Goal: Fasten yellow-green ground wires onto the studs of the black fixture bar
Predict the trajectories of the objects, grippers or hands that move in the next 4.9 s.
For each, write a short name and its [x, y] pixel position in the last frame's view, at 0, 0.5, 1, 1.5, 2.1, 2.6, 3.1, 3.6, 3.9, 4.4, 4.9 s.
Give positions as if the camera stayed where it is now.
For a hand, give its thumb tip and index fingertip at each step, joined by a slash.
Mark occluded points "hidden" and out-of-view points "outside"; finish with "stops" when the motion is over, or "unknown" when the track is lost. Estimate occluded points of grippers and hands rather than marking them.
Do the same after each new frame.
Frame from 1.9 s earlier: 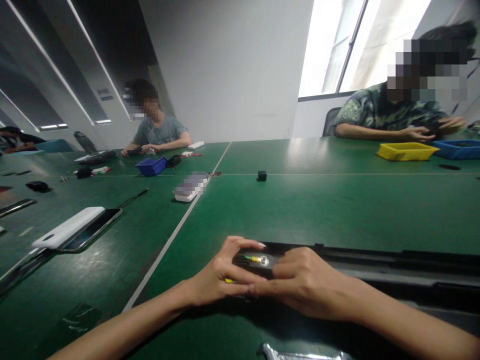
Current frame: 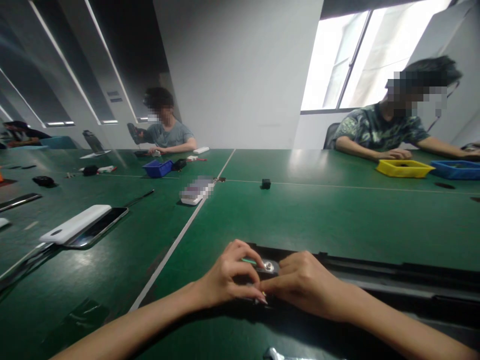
left hand: [268, 305]/[259, 289] [266, 306]/[259, 288] [255, 278]/[262, 271] [238, 264]/[247, 260] [241, 283]/[231, 274] [237, 290]/[227, 280] [232, 285]/[227, 284] [236, 277]/[233, 274] [238, 280]/[234, 275] stops
right hand: [270, 291]/[263, 301] [264, 289]/[258, 295] [272, 277]/[269, 280] [276, 270]/[268, 271] [282, 282]/[271, 282] [280, 289]/[270, 288] [279, 288]/[269, 288] [278, 290]/[269, 289] [276, 293]/[268, 293] [277, 297]/[268, 296] [276, 295]/[264, 297]

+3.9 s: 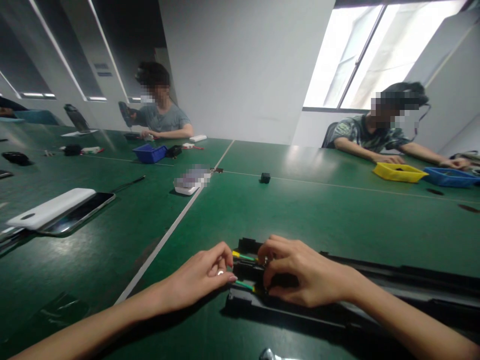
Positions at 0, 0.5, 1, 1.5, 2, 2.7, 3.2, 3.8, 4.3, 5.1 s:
right hand: [275, 292]/[266, 291] [276, 296]/[266, 295] [274, 294]/[262, 295] [274, 296]/[262, 295] [273, 295]/[264, 295] [272, 296]/[265, 295] [271, 297]/[265, 295] [271, 298]/[266, 295] [269, 298]/[265, 296] [268, 300]/[267, 293]

